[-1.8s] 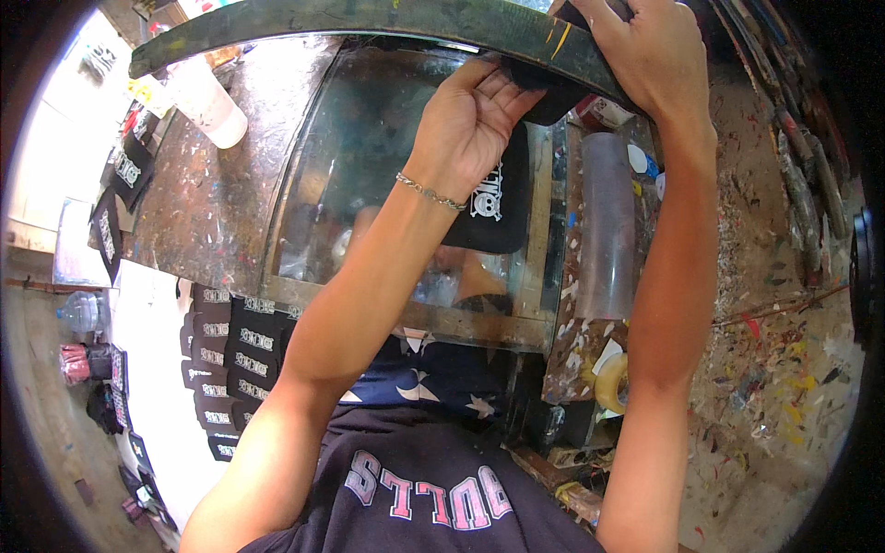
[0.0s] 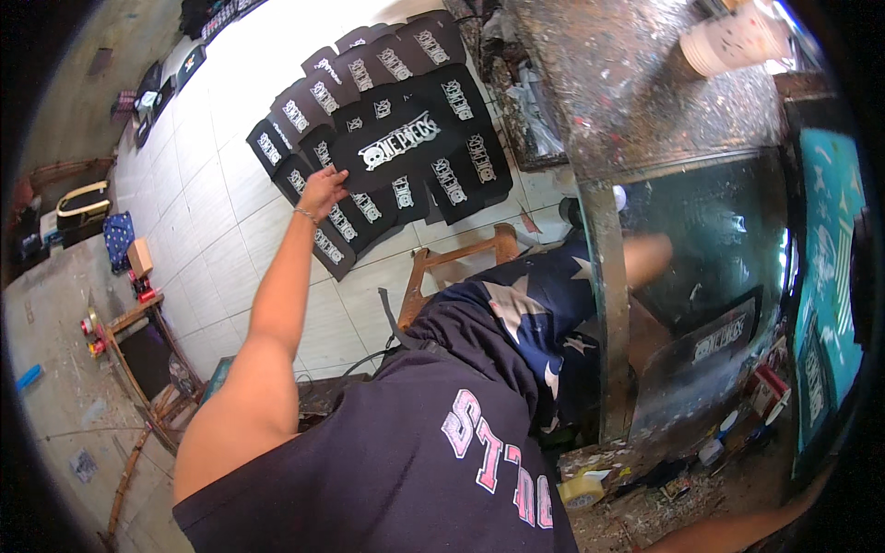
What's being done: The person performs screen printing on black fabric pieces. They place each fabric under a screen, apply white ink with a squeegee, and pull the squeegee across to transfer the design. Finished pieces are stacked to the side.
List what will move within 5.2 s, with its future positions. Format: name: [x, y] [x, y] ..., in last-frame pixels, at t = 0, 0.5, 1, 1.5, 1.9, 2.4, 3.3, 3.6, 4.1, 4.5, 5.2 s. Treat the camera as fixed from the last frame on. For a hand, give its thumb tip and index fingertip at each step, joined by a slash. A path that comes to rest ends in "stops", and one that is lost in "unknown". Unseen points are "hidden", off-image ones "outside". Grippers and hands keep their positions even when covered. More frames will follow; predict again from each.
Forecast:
wooden printing screen with teal mesh: hidden hidden [836, 263] [846, 266] [849, 272] [846, 331] [843, 329] [844, 331] [845, 332] [844, 333] [837, 330]
black fabric piece with white logo: [397, 144] [378, 160] [414, 182] hidden hidden hidden hidden hidden hidden hidden hidden
left hand: [348, 170]/[348, 171] [377, 194]/[378, 194] [410, 194]/[413, 196] [663, 267]/[683, 260] [666, 309]/[689, 306] [655, 309]/[699, 293] stops

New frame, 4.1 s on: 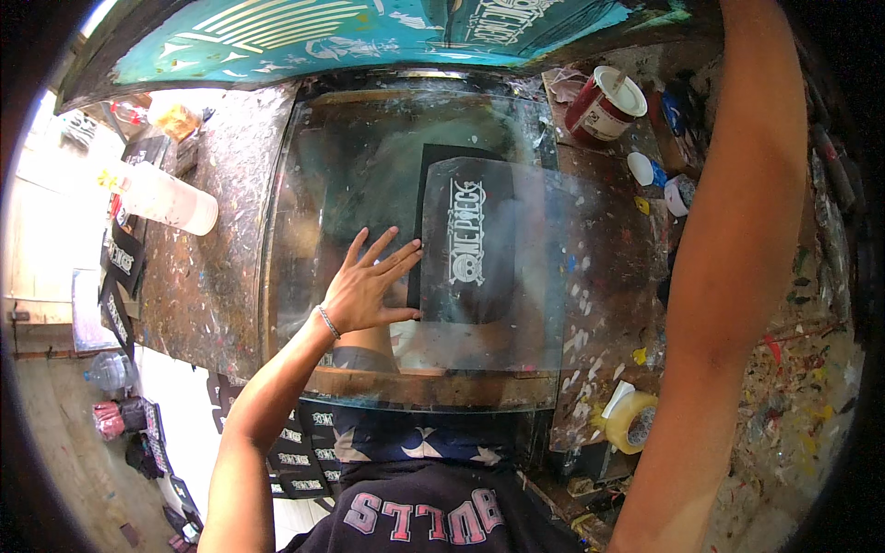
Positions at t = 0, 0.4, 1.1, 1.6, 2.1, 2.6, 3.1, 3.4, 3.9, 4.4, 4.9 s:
wooden printing screen with teal mesh: [373, 25] [372, 27] [370, 52] [356, 49] [359, 206] [377, 217] [377, 217] [376, 213] [379, 212] [362, 220] [303, 120]
small wooden squeegee: hidden hidden hidden hidden [481, 266] [464, 273] [475, 186] [472, 132] [463, 310] [462, 319] [526, 27]
clear plastic alignment sheet: [519, 259] [519, 259] [519, 259] [520, 259] [571, 269] [571, 269] [571, 269] [571, 269] [571, 269] [571, 269] [548, 261]
right hand: outside outside outside outside [454, 284]/[505, 242] [482, 283]/[480, 264] [493, 194]/[481, 178] [486, 138]/[479, 121] [484, 309]/[475, 301] [482, 327]/[476, 308] [482, 34]/[548, 39]

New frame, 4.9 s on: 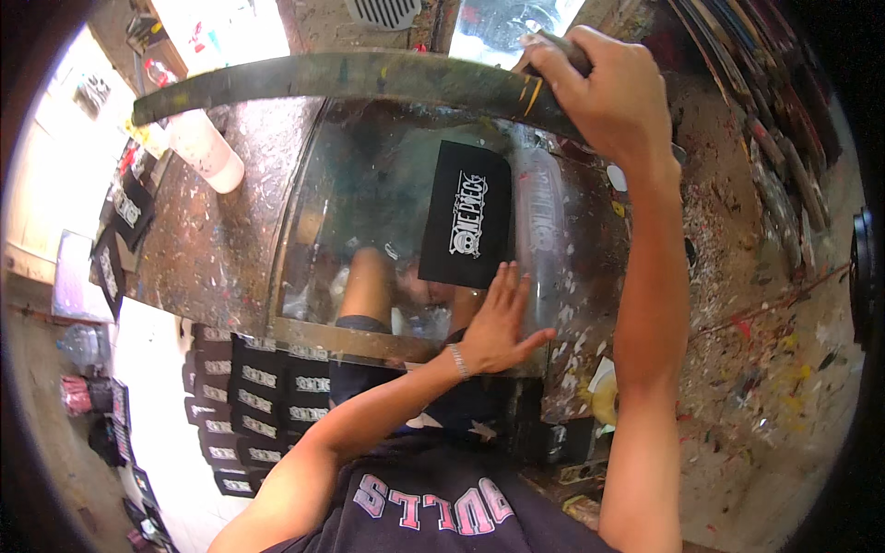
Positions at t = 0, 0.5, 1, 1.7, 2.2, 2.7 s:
wooden printing screen with teal mesh: [401, 80] [398, 49] [404, 46] [464, 50] [471, 31] [475, 19]
small wooden squeegee: [556, 53] [568, 28] [562, 29] hidden hidden hidden
clear plastic alignment sheet: [543, 242] [566, 244] stops
black fabric piece with white logo: [472, 206] [472, 206] [503, 107] [380, 248] [337, 295] [320, 312]
left hand: [549, 328]/[529, 277] [479, 106]/[505, 112] [486, 96]/[510, 92] [320, 294]/[329, 296] [314, 372]/[319, 365] [279, 395]/[283, 385]
right hand: [534, 52]/[565, 62] [547, 20]/[578, 38] [540, 20]/[578, 44] [586, 3]/[578, 2] unknown

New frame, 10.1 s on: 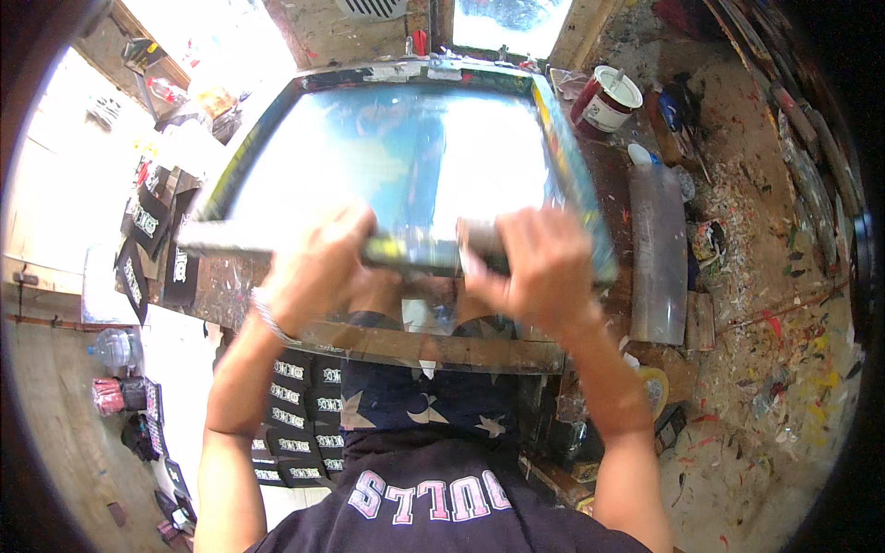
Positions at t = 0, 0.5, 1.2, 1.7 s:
wooden printing screen with teal mesh: [404, 163] [408, 186] stops
small wooden squeegee: [484, 238] [479, 238] [492, 138] [480, 228]
left hand: [389, 265]/[371, 224] [406, 306]/[394, 279] [406, 313]/[393, 285] [405, 315]/[393, 286]
right hand: [473, 252]/[510, 226] [496, 249]/[491, 228] [510, 139]/[498, 123] [502, 232]/[493, 221]

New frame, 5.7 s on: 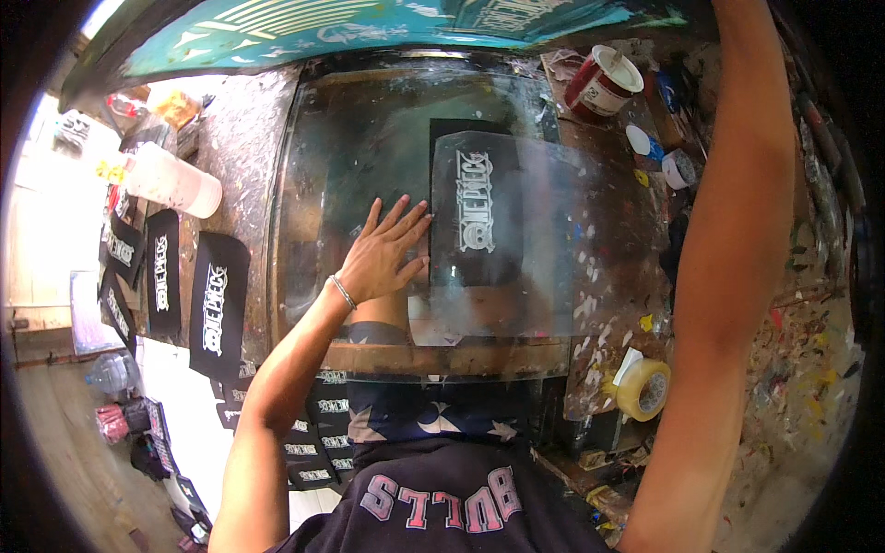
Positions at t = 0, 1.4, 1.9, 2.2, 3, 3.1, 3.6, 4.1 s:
wooden printing screen with teal mesh: hidden hidden hidden hidden [391, 178] [382, 187] [366, 202] [380, 186]
small wooden squeegee: hidden hidden hidden hidden [492, 274] [479, 292] [485, 253] [474, 275]
left hand: [422, 262]/[425, 217] [430, 285]/[431, 220] [432, 282]/[432, 216] [433, 272]/[432, 217] [394, 306]/[370, 272] [398, 314]/[379, 287] [412, 314]/[392, 289] [408, 316]/[382, 296]

